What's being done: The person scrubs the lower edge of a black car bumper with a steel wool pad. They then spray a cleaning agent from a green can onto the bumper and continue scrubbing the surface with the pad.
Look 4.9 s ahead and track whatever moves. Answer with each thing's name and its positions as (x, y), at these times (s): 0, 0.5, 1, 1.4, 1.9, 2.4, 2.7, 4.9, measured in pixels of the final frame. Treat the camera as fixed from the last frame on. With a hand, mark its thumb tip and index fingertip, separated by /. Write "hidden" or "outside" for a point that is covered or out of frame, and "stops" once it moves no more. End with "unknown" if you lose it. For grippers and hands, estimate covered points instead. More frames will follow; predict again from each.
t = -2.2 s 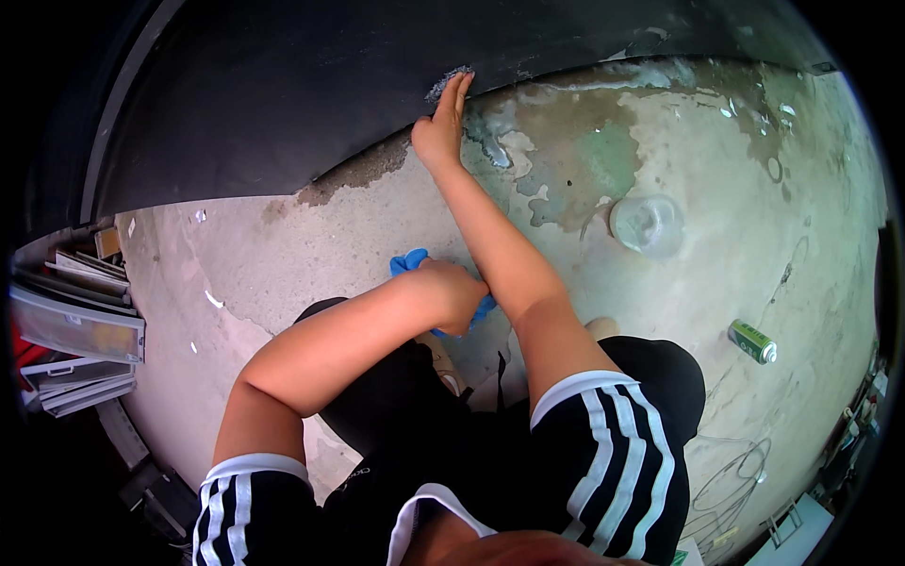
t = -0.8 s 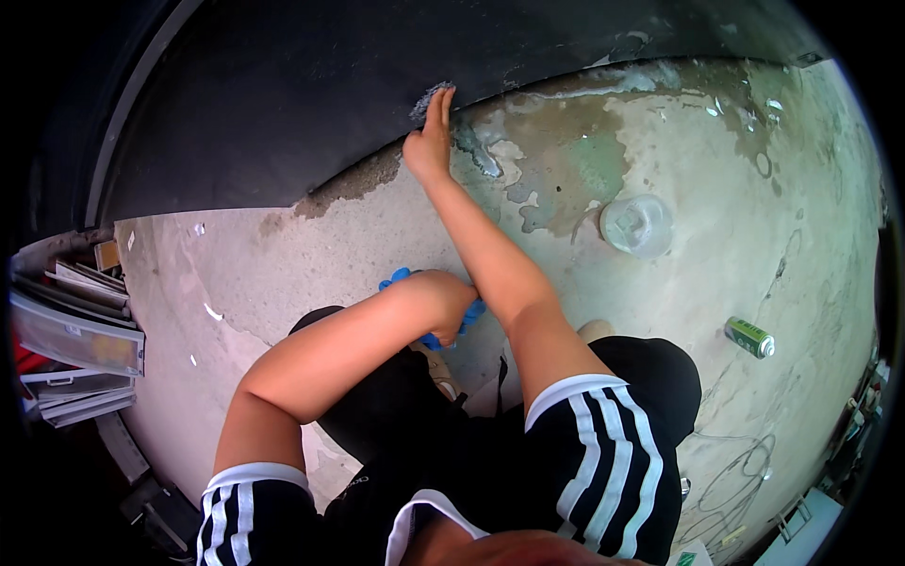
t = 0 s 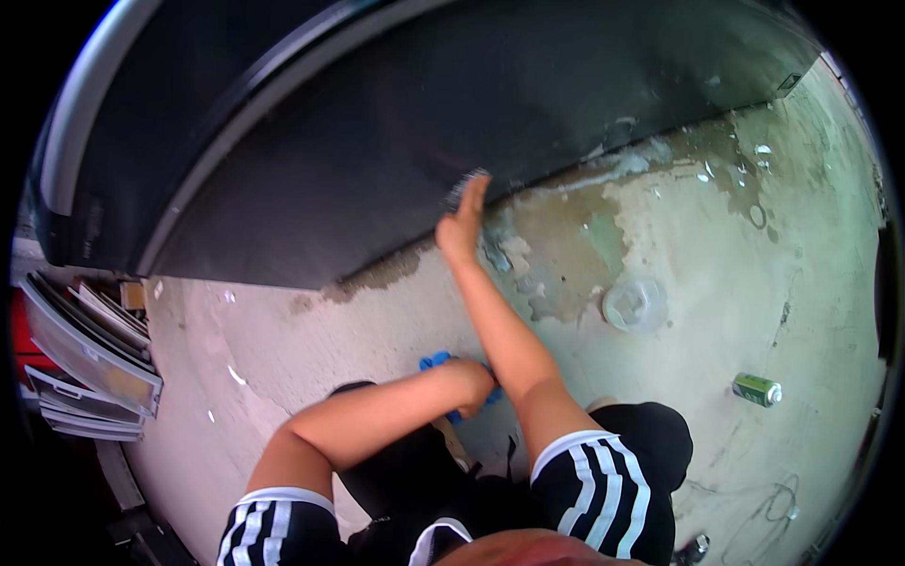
steel wool pad: (465, 187) (519, 164) (523, 162) (552, 146) (504, 165) (539, 149) (559, 140) (580, 145)
blue cloth: (455, 379) (480, 381) (450, 346) (501, 352) (483, 354) (481, 357) (513, 359) (450, 402)
left hand: (459, 411)/(489, 387) (477, 398)/(490, 373) (446, 382)/(460, 357) (493, 386)/(507, 363) (472, 384)/(484, 370) (489, 393)/(471, 360) (535, 368)/(487, 356) outside
right hand: (461, 211)/(485, 174) (499, 185)/(531, 154) (494, 185)/(525, 157) (522, 170)/(554, 142) (496, 184)/(526, 152) (529, 167)/(558, 140) (548, 158)/(575, 134) (571, 158)/(586, 136)

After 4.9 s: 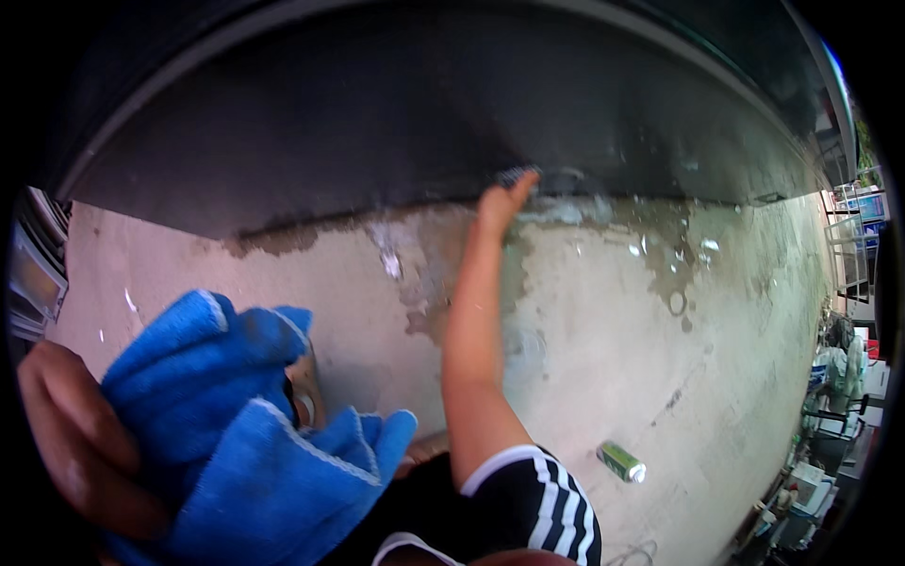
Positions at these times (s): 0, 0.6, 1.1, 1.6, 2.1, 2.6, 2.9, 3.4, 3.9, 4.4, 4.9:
steel wool pad: (518, 178) (529, 185) (495, 176) (538, 178) (533, 174) (547, 171) (528, 166) (549, 176) (506, 174) (468, 172) (480, 179)
blue cloth: (247, 432) (266, 418) (415, 402) (381, 384) (353, 351) (351, 349) (354, 356) (349, 365) (336, 328) (352, 340) (361, 334)
left hand: outside/(150, 562) outside (392, 444)/(423, 324) (387, 391)/(392, 366) (372, 389)/(374, 368) (374, 394)/(364, 373) (375, 401)/(363, 376) (361, 436)/(357, 387) (328, 389)/(335, 340) (328, 372)/(351, 355) (334, 377)/(356, 367)
right hand: (502, 189)/(528, 172) (522, 189)/(542, 176) (480, 190)/(511, 171) (524, 180)/(550, 175) (522, 175)/(544, 173) (533, 170)/(557, 170) (517, 169)/(538, 165) (537, 174)/(555, 173) (493, 176)/(516, 172) (455, 182)/(479, 168) (471, 185)/(495, 173)

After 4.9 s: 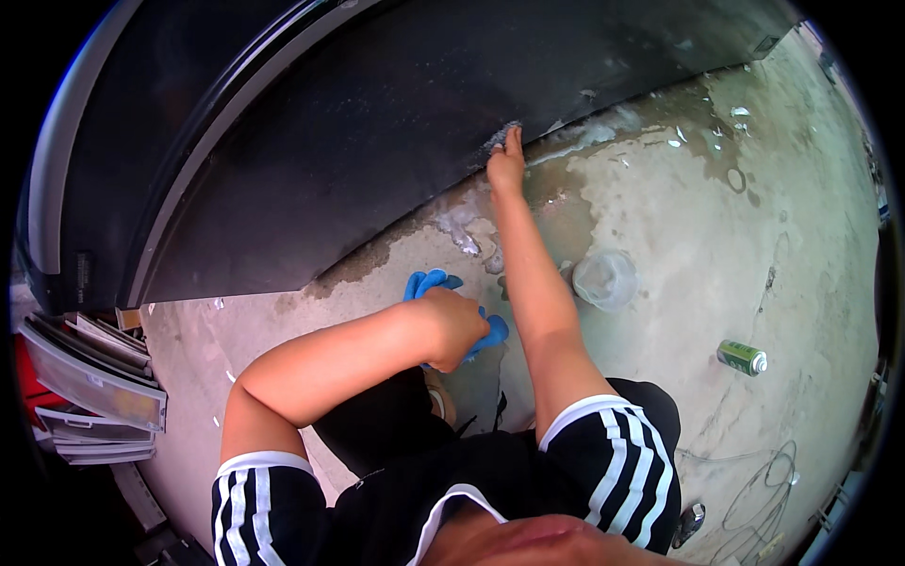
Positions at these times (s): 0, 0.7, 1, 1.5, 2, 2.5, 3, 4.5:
steel wool pad: (502, 136) (523, 123) (489, 148) (483, 154) (432, 180) (460, 172) (438, 175) (394, 199)
blue cloth: (455, 308) (457, 315) (455, 309) (451, 307) (434, 309) (439, 313) (440, 313) (431, 311)
left hand: (445, 356)/(462, 340) (441, 361)/(465, 345) (443, 354)/(466, 341) (434, 359)/(458, 345) (433, 378)/(454, 367) (436, 381)/(453, 371) (436, 380)/(454, 369) (429, 376)/(448, 368)
right hand: (497, 144)/(512, 125) (516, 134)/(530, 114) (483, 162)/(501, 136) (474, 165)/(489, 141) (424, 196)/(443, 166) (444, 184)/(468, 157) (429, 190)/(454, 159) (381, 215)/(392, 180)

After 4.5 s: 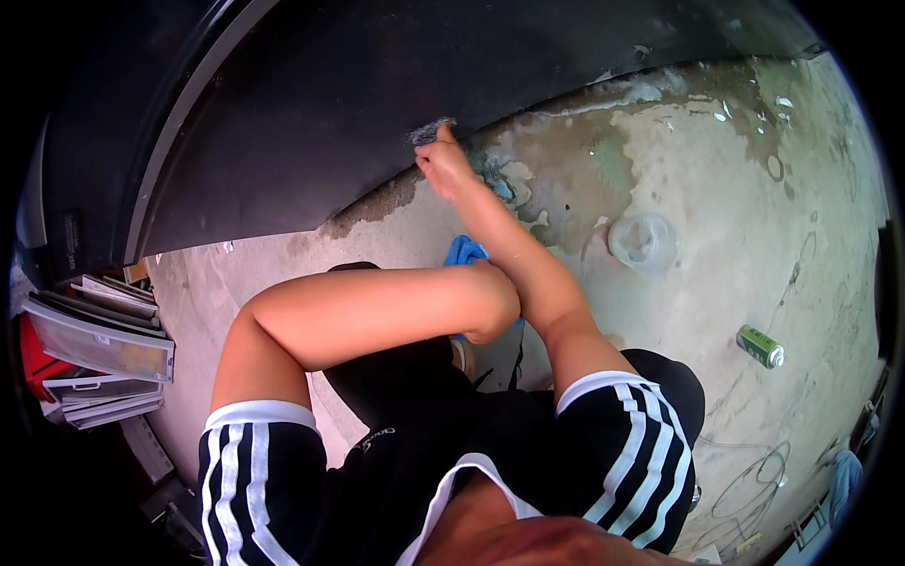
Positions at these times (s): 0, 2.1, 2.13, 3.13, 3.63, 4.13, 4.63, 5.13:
steel wool pad: (430, 133) (453, 109) (476, 107) (531, 44) (540, 80) (590, 135) (634, 240) (658, 223)
blue cloth: (467, 256) (471, 257) (481, 257) (476, 264) (484, 284) (506, 273) (533, 258) (512, 256)
left hand: (460, 328)/(479, 319) (464, 328)/(488, 319) (464, 328)/(488, 319) (464, 315)/(484, 310) (459, 313)/(478, 306) (473, 311)/(499, 309) (503, 316)/(526, 314) (485, 318)/(506, 313)
right hand: (415, 150)/(428, 114) (430, 130)/(471, 99) (442, 126)/(475, 97) (490, 74)/(532, 44) (518, 76)/(539, 74) (592, 124)/(581, 128) (638, 251)/(641, 249) (655, 235)/(653, 227)

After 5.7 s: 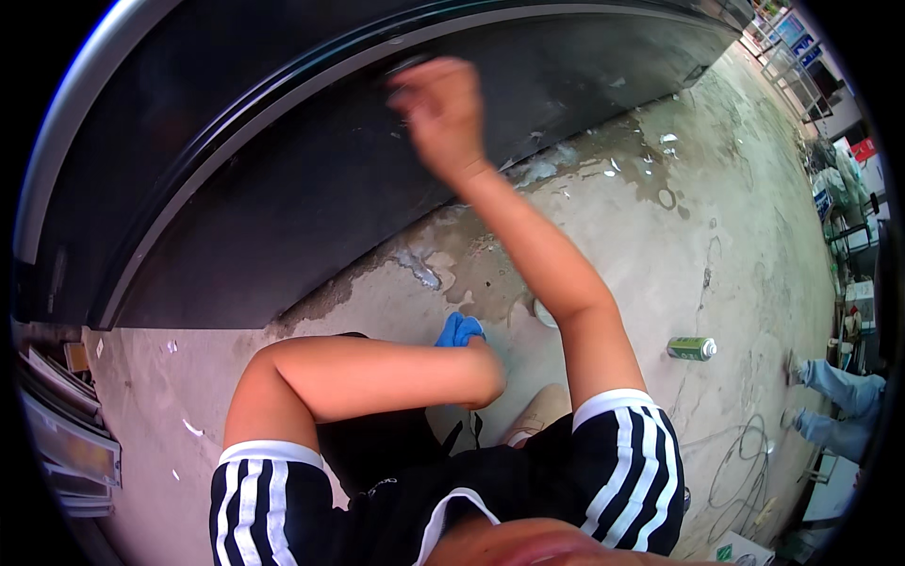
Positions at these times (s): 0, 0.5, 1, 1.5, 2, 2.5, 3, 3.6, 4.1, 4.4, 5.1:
steel wool pad: (407, 74) (335, 111) (219, 198) (285, 180) (299, 195) (343, 171) (398, 162) (458, 181) (404, 204) (404, 216) (352, 232)
blue cloth: (461, 333) (453, 346) (460, 349) (448, 353) (426, 353) (424, 340) (423, 351) (436, 342) (420, 349) (426, 342) (412, 344)
left hand: (452, 396)/(465, 388) (457, 414)/(467, 400) (474, 405)/(468, 399) (458, 415)/(455, 404) (427, 412)/(440, 405) (433, 392)/(436, 387) (422, 401)/(429, 395) (430, 396)/(449, 388) (427, 402)/(437, 394) (429, 419)/(441, 392) (424, 409)/(435, 394)
right hand: (413, 98)/(411, 84) (358, 131)/(348, 123) (254, 201)/(239, 197) (307, 192)/(298, 188) (313, 211)/(303, 208) (343, 186)/(344, 181) (392, 172)/(398, 166) (450, 177)/(459, 175) (392, 205)/(397, 202) (384, 222)/(391, 220) (351, 243)/(356, 238)

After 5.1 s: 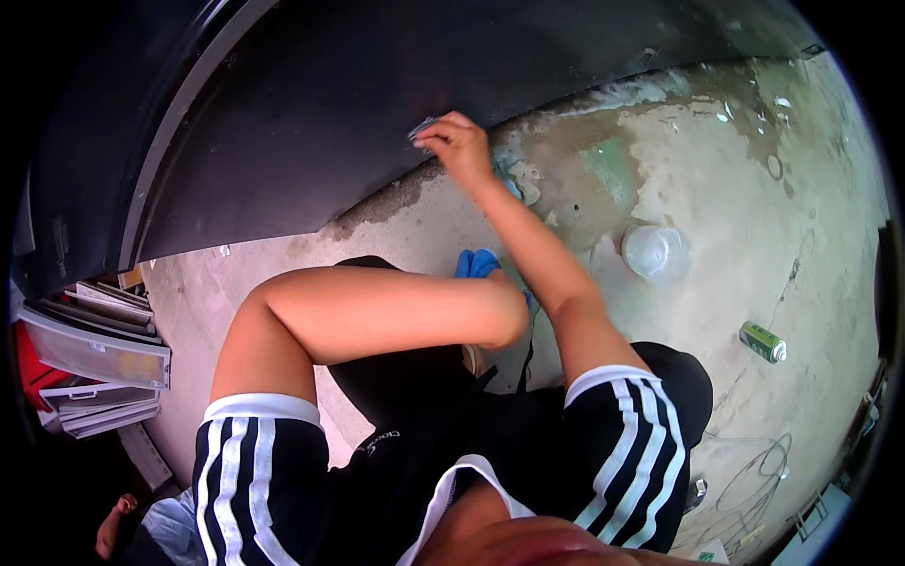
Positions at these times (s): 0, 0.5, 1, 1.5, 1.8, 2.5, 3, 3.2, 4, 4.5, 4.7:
steel wool pad: (424, 132) (523, 109) (549, 99) (537, 94) (583, 85) (592, 10) (670, 4) outside (653, 29) (653, 27) (677, 23)
blue cloth: (482, 267) (506, 265) (506, 263) (494, 261) (509, 269) (502, 267) (521, 266) (521, 285) (515, 278) (519, 287) (520, 288)
left hand: (482, 344)/(498, 328) (500, 335)/(513, 326) (499, 332)/(509, 323) (499, 324)/(507, 316) (496, 325)/(511, 317) (487, 314)/(502, 305) (518, 290)/(525, 270) (517, 293)/(518, 264) (504, 314)/(497, 268) (507, 318)/(501, 277) (507, 322)/(502, 278)
right hand: (423, 144)/(429, 139) (510, 109)/(517, 107) (533, 93)/(542, 91) (526, 89)/(543, 86) (567, 81)/(580, 78) (579, 36)/(584, 12) (645, 0)/outside outside (628, 39)/(653, 25) (627, 41)/(651, 23) (652, 32)/(672, 19)

